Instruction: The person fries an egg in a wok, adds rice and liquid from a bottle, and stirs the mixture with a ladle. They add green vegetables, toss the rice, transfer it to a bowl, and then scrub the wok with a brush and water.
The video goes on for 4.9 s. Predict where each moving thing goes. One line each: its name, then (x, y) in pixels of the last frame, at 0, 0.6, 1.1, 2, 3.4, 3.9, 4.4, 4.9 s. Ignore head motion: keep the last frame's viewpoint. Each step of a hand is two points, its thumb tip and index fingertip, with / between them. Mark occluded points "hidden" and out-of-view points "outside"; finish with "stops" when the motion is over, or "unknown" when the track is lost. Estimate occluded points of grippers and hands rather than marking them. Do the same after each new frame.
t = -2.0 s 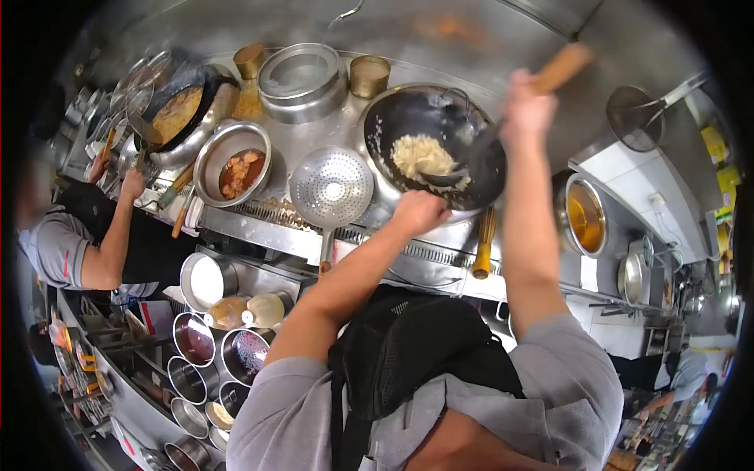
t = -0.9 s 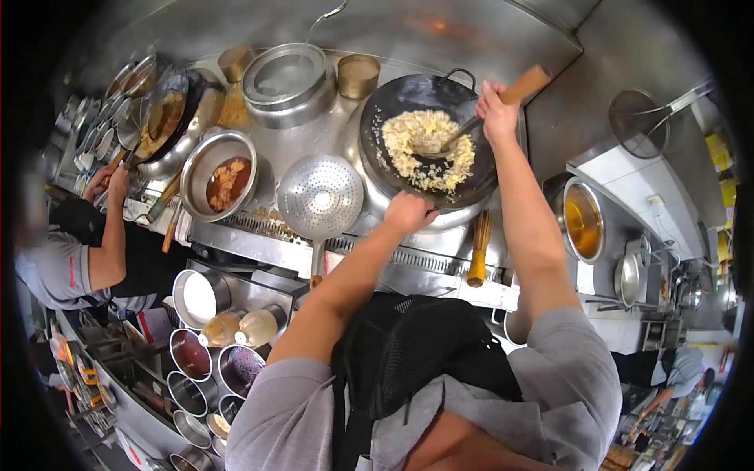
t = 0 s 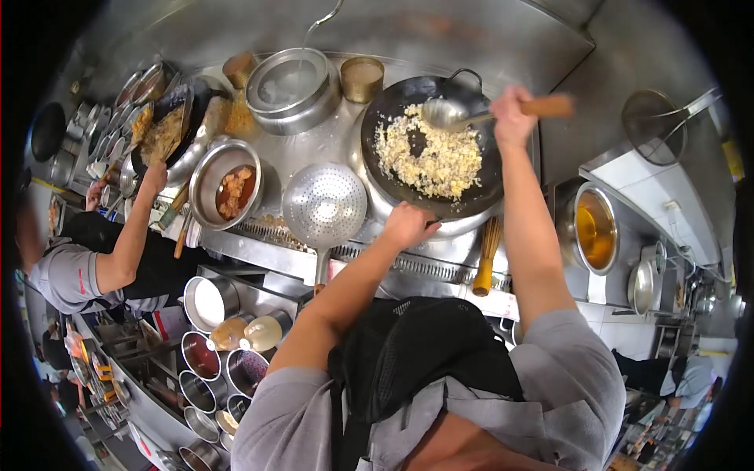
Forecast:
black wok: (434, 147) (429, 151) (429, 164) (419, 165) (432, 148) (435, 148) (449, 148) (453, 149)
metal ladle with wooden handle: (483, 115) (455, 151) (477, 164) (466, 154) (461, 130) (471, 162) (522, 141) (505, 122)
left hand: (438, 226)/(426, 224) (438, 229)/(427, 224) (435, 242)/(424, 240) (430, 251)/(419, 250) (438, 223)/(425, 222) (440, 226)/(428, 224) (442, 228)/(434, 225) (443, 226)/(434, 225)
right hand: (511, 80)/(514, 96) (460, 131)/(465, 147) (505, 111)/(508, 131) (492, 96)/(498, 107) (443, 102)/(452, 112) (475, 132)/(478, 146) (529, 104)/(527, 117) (514, 77)/(518, 92)

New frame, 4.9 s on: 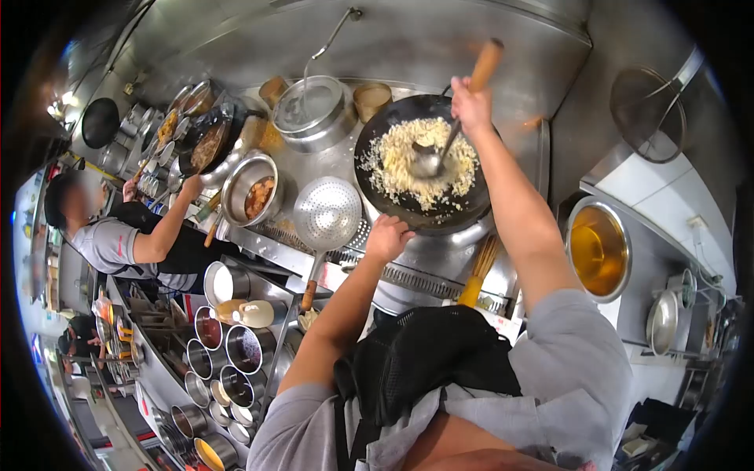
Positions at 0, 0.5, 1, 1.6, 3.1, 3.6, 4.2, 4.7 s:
black wok: (424, 162) (425, 165) (417, 167) (408, 179) (398, 200) (417, 161) stops
metal ladle with wooden handle: (455, 130) (436, 130) (416, 155) (409, 173) (435, 152) (419, 143) (408, 144) (413, 128)
left hand: (413, 235)/(404, 234) (411, 233)/(405, 231) (408, 238)/(402, 235) (400, 251)/(393, 249) (388, 288)/(383, 284) (412, 236)/(403, 236) stops
right hand: (458, 83)/(466, 98) (440, 94)/(446, 109) (401, 115)/(414, 131) (432, 103)/(438, 120) (452, 84)/(462, 96) (415, 97)/(425, 108) (401, 104)/(412, 117) (423, 85)/(429, 97)

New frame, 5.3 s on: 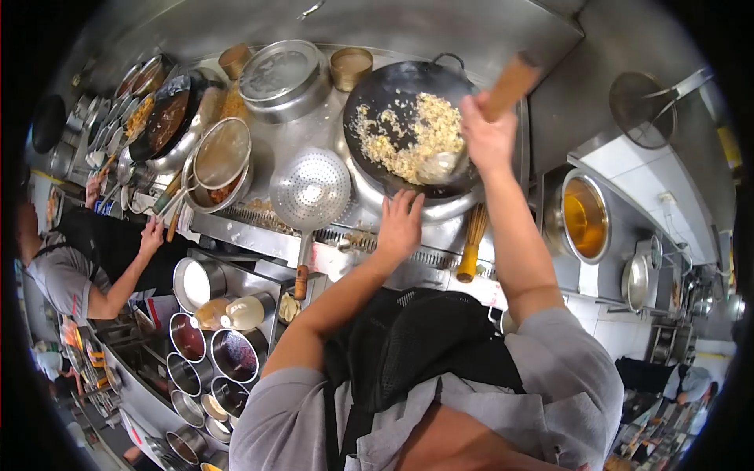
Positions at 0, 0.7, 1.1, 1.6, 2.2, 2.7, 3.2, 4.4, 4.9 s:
black wok: (415, 130) (415, 130) (415, 130) (411, 188) (408, 149) (403, 149) (406, 146) (419, 133) (419, 133)
metal ladle with wooden handle: (467, 141) (489, 126) (474, 112) (527, 133) (456, 146) (433, 143) (437, 136) (417, 111) (403, 107)
left hand: (418, 222)/(419, 195) (416, 238)/(421, 206) (418, 233)/(420, 204) (433, 253)/(413, 249) (416, 230)/(402, 228) (410, 226)/(400, 226) (411, 231)/(401, 230) (418, 207)/(407, 206) (417, 209)/(407, 208)
right hand: (459, 93)/(463, 110) (524, 80)/(523, 89) (495, 52)/(496, 62) (612, 56)/(610, 76) (503, 61)/(499, 85) (469, 70)/(469, 86) (464, 73)/(467, 88) (429, 61)/(437, 72) (389, 70)/(399, 82)

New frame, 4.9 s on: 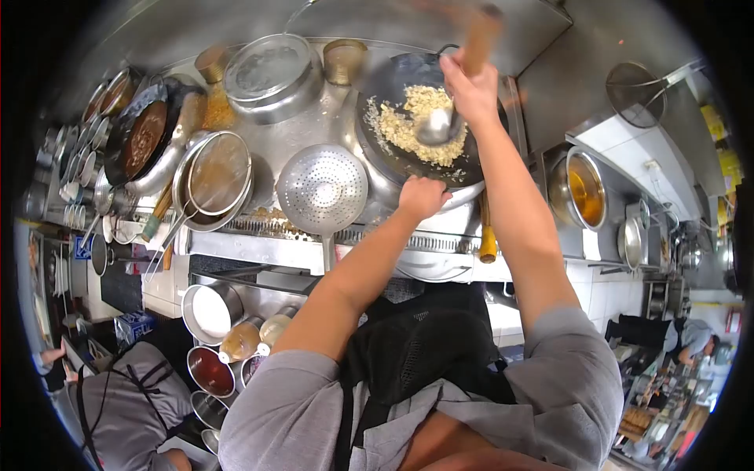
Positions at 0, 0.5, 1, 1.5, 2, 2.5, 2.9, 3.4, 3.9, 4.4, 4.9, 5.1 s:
metal ladle with wooden handle: (455, 100) (454, 126) (507, 132) (477, 115) (503, 97) (471, 82) (481, 158) (464, 189) (515, 184) (502, 211) (544, 206) (535, 198)
small steel bowl for green vegetables: hidden hidden hidden hidden hidden outside outside outside outside (285, 392) (441, 37) (463, 103)
left hand: (449, 198)/(437, 198) (440, 203)/(439, 195) (430, 220)/(437, 186) (438, 225)/(437, 186) (444, 225)/(431, 188) (382, 432)/(378, 427) (394, 469)/(389, 468) outside outside (329, 447)/(326, 448) (465, 113)/(460, 122) (469, 143)/(466, 137)
right hand: (440, 62)/(449, 75) (467, 81)/(469, 94) (533, 80)/(532, 92) (470, 77)/(472, 92) (519, 61)/(515, 73) (491, 55)/(480, 46) (498, 153)/(494, 143) (465, 192)/(455, 192) (526, 214)/(521, 185) (531, 270)/(531, 241) (562, 280)/(566, 253) (556, 270)/(560, 242)

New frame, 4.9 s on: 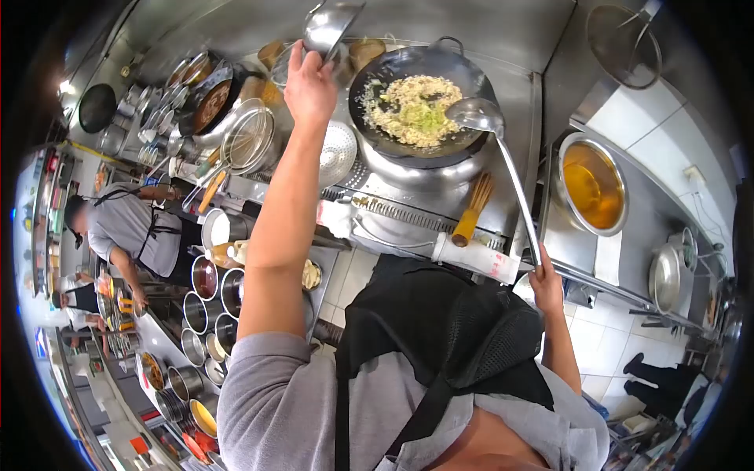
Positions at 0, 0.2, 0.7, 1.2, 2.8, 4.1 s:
metal ladle with wooden handle: (514, 183) (496, 168) (480, 148) (410, 93) (355, 60) (411, 53)
small steel bowl for green vegetables: (332, 24) (396, 71) (274, 223) (234, 454) hidden hidden
white cloth: (336, 218) (336, 218) (336, 218) (336, 218) (315, 209) (274, 213)
left hand: (330, 68)/(321, 73) (378, 97)/(378, 93) (257, 252)/(258, 257) (256, 468)/(260, 468) (310, 210)/(307, 194) (266, 206)/(279, 201)
right hand: (533, 277)/(541, 245) (521, 259)/(529, 225) (493, 222)/(499, 195) (417, 130)/(418, 127) (364, 74)/(363, 70) (388, 78)/(406, 61)

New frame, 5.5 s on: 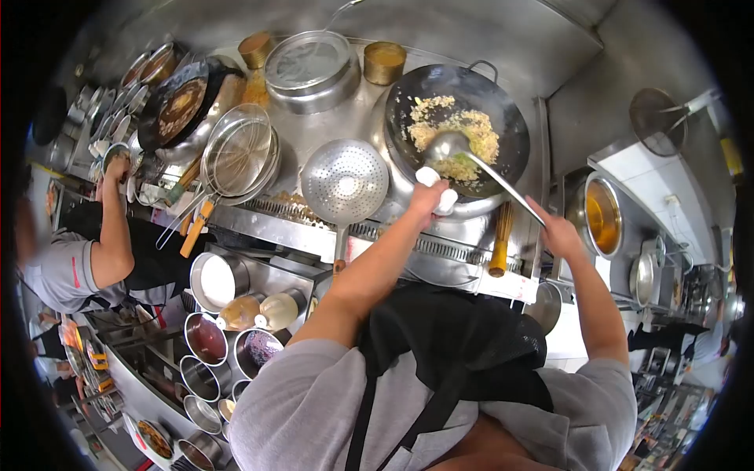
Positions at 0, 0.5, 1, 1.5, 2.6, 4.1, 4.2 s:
black wok: (457, 130) (462, 132) (477, 157) (483, 165) (475, 140) stops
metal ladle with wooden handle: (497, 179) (506, 206) (530, 246) (533, 240) (517, 157) (502, 176) (508, 165)
white cloth: (437, 191) (440, 192) (450, 214) (443, 226) (370, 286) stops
left hand: (447, 181)/(445, 185) (449, 181)/(448, 187) (454, 199)/(459, 203) (447, 211)/(451, 215) (371, 273)/(370, 270) (382, 278)/(377, 273) (381, 273)/(375, 267)
right hand: (547, 229)/(531, 197) (543, 263)/(532, 227) (568, 321)/(561, 283) (563, 307)/(558, 266) (524, 202)/(518, 177) (519, 215)/(510, 193) (523, 210)/(515, 187)

